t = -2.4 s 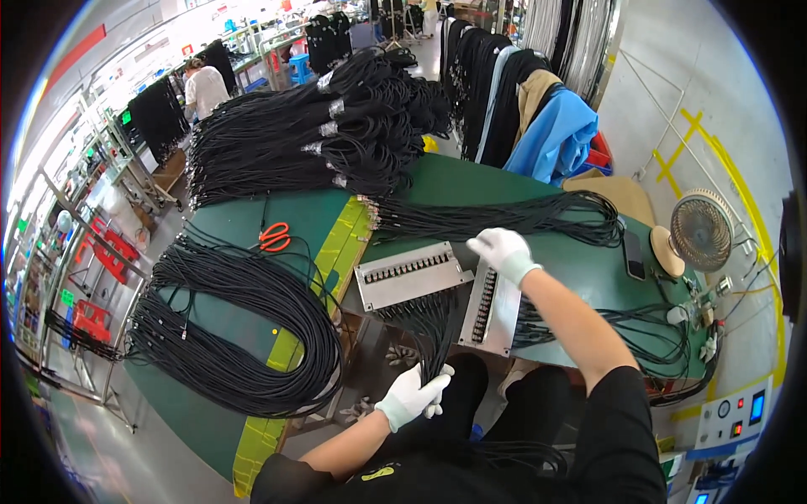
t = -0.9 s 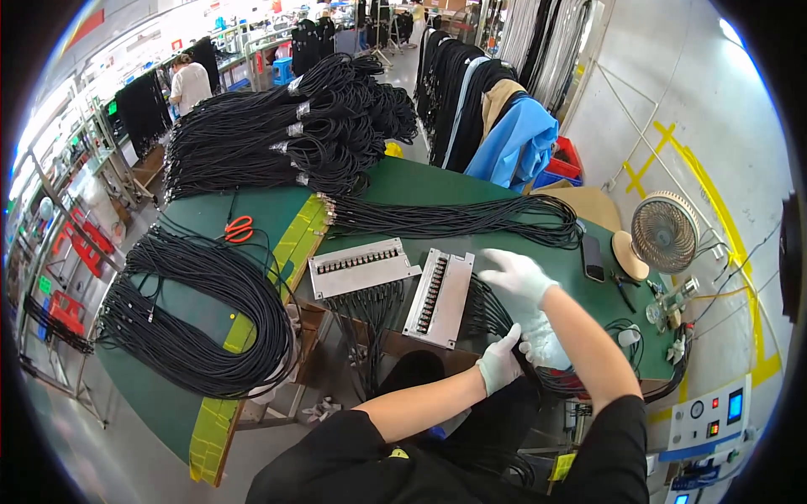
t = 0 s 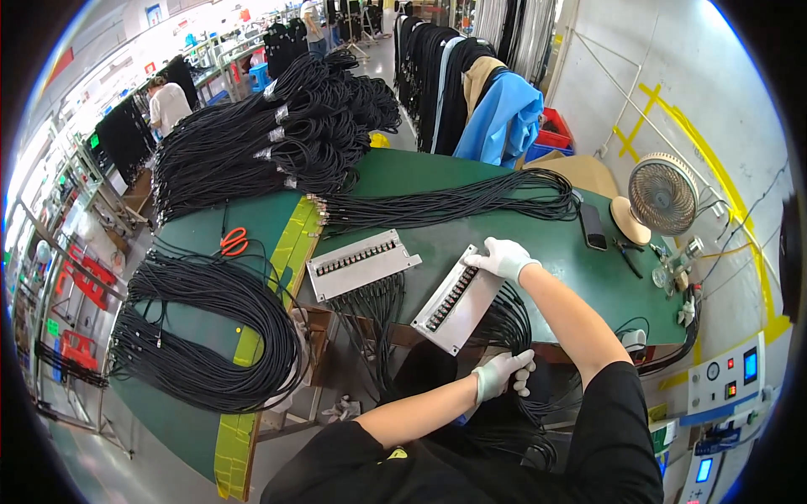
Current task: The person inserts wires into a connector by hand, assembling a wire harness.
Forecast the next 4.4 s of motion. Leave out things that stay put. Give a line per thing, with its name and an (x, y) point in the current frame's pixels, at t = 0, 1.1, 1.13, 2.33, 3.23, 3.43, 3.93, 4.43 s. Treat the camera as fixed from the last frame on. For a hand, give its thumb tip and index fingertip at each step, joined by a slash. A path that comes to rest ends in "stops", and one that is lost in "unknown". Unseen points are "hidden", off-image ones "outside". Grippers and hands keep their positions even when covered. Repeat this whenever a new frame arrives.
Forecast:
metal cable fixture: (459, 300) outside outside outside outside outside outside hidden
bunch of black cables: (517, 343) outside outside outside outside outside outside hidden
left hand: (533, 349)/(530, 368) outside outside outside outside outside (530, 396)/(538, 374) (362, 346)/(370, 334)
right hand: (466, 259)/(488, 260) outside outside outside outside outside (626, 433)/(633, 416) (482, 283)/(475, 281)

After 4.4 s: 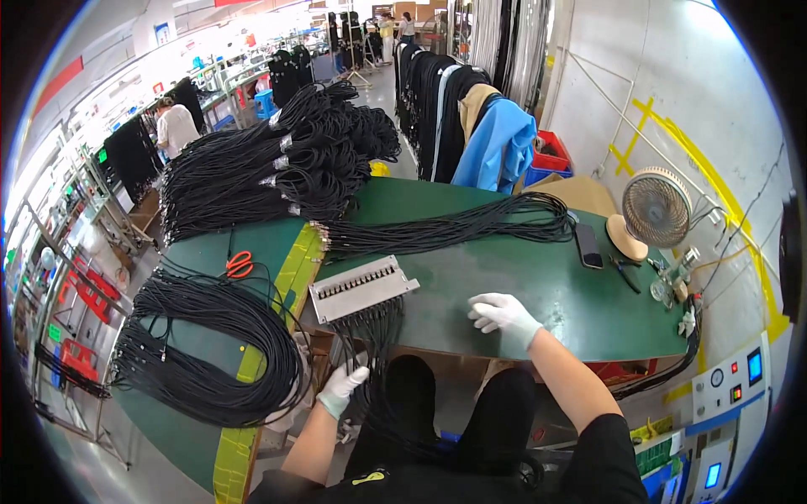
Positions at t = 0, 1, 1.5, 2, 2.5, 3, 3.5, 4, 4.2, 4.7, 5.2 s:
metal cable fixture: (361, 289) (413, 307) (477, 312) (459, 318) stops
bunch of black cables: (373, 353) (420, 362) (493, 369) (492, 383) (489, 366) (490, 369) (498, 371) (447, 346) (385, 308) (460, 296) (437, 249)
left hand: (361, 367)/(370, 356) (440, 373)/(454, 379) (508, 384)/(517, 389) (502, 387)/(504, 394) (502, 376)/(512, 386) (499, 388)/(506, 398) (504, 387)/(511, 400) (451, 376)/(463, 388) (400, 312)/(425, 319) (348, 254)/(362, 255) (392, 233)/(403, 236)
right hand: (478, 305)/(471, 303) (468, 295)/(474, 308) (488, 269)/(495, 267) (393, 323)/(392, 307) (521, 296)/(519, 291) (522, 301)/(522, 296) (521, 302)/(521, 297) (518, 309)/(521, 289) (415, 420)/(404, 374) (591, 290)/(589, 274) (498, 299)/(507, 269)

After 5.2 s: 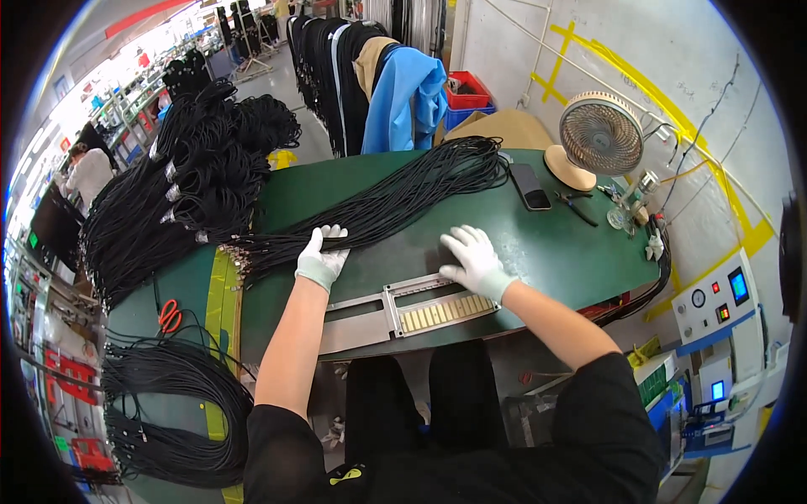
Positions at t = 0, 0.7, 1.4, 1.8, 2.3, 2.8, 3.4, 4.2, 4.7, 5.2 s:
left hand: (315, 226)/(326, 226) (347, 359)/(342, 348) (247, 417)/(226, 418) (234, 400)/(227, 407) (206, 406)/(214, 404) (201, 408)/(209, 406) (217, 407)/(211, 406) (213, 402)/(210, 396) (224, 400)/(222, 401) (198, 407)/(196, 400)
right hand: (445, 272)/(448, 237) (433, 301)/(426, 266) (452, 256)/(446, 246) stops

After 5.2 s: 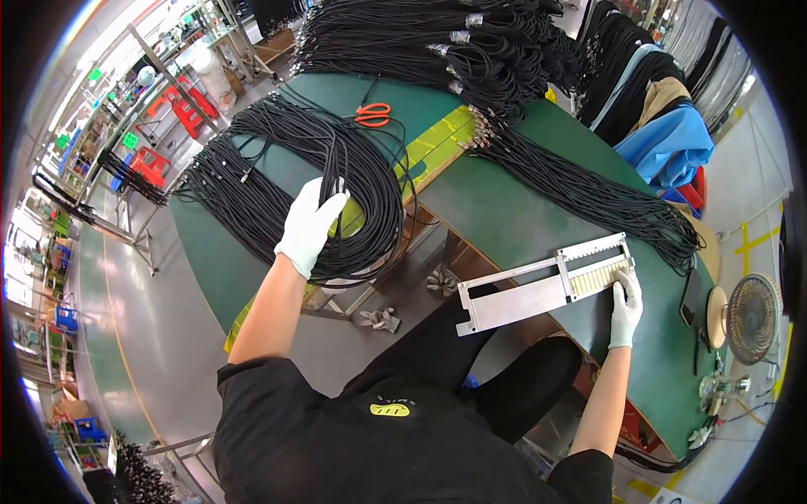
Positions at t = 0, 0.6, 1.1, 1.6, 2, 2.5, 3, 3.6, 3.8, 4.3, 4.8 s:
bunch of black cables: (334, 179) (312, 163) (409, 235) (383, 259) (416, 281) (440, 226) (480, 260) (622, 334) (620, 330) (645, 350) (644, 348)
left hand: (343, 196)/(343, 190) (339, 190)/(331, 195) (412, 310)/(407, 279) (366, 232)/(332, 183) (329, 205)/(346, 191) (237, 153)/(252, 131) (244, 127)/(262, 105) (592, 275)/(596, 273) (604, 300)/(602, 299) (599, 290)/(616, 268) (532, 268)/(543, 243)
right hand: (618, 286)/(618, 275) (633, 262)/(625, 252) (400, 271)/(381, 262) (386, 292)/(380, 309) (483, 378)/(450, 380) (657, 270)/(638, 288) (642, 307)/(629, 306) (702, 391)/(716, 392) (618, 339)/(652, 301) (612, 312)/(623, 287) (611, 302)/(620, 285)

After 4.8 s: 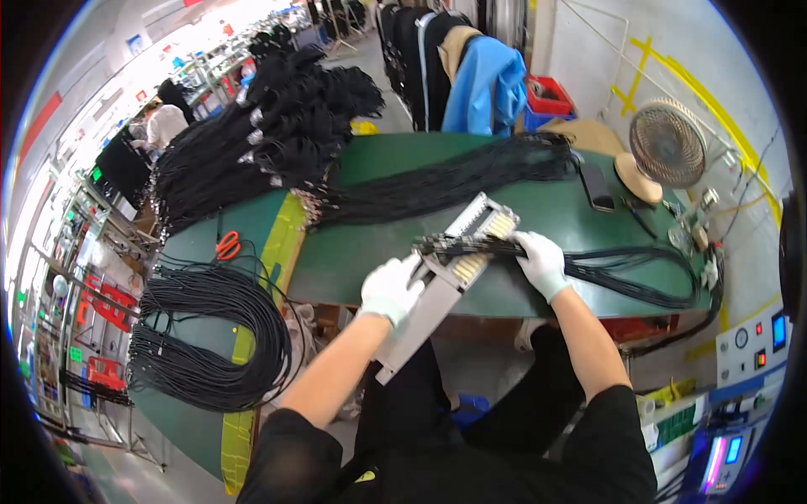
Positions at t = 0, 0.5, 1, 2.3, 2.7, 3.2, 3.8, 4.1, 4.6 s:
metal cable fixture: (445, 276) (443, 302) stops
bunch of black cables: (580, 265) (580, 270) (564, 262) (571, 265) stops
left hand: (419, 285)/(415, 258) (417, 323)/(410, 282) (420, 308)/(403, 271) (444, 311)/(432, 284) (441, 314)/(426, 288) (437, 319)/(426, 289) (434, 317)/(421, 289) (446, 316)/(437, 287) (447, 311)/(436, 284)
right hand: (518, 255)/(513, 235) (510, 272)/(514, 249) (498, 270)/(500, 236) (569, 203)/(597, 188) (581, 190)/(609, 177) (580, 193)/(612, 175) (576, 188)/(604, 176) (578, 187)/(606, 174) (475, 282)/(472, 258)

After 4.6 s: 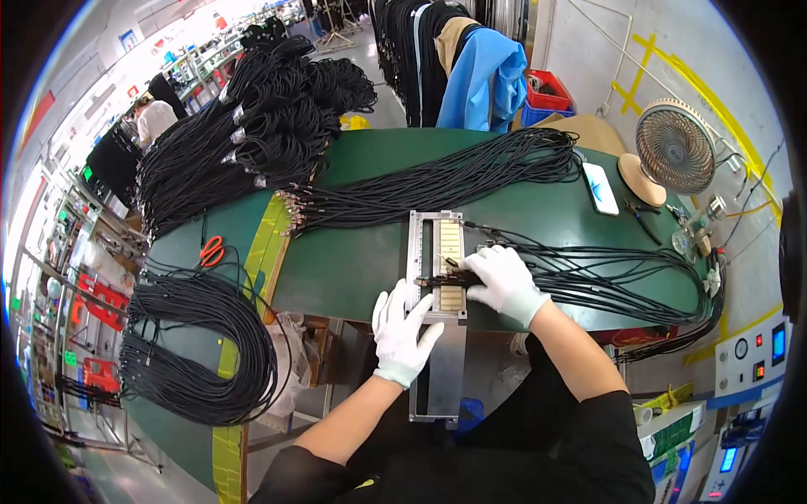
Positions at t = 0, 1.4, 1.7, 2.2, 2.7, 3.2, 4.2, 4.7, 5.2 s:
left hand: (440, 324)/(429, 295) (417, 301)/(407, 301) (425, 313)/(414, 299) (426, 330)/(404, 286) (431, 330)/(416, 286) (447, 332)/(451, 301) (412, 281)/(411, 275) (421, 284)/(423, 278) (449, 315)/(450, 300)
right hand: (470, 292)/(467, 267) (473, 304)/(468, 296) (478, 307)/(477, 301) (476, 297)/(480, 292) (474, 297)/(477, 294) (480, 265)/(483, 256) (470, 294)/(473, 290) (472, 288)/(474, 284) (481, 270)/(486, 261)

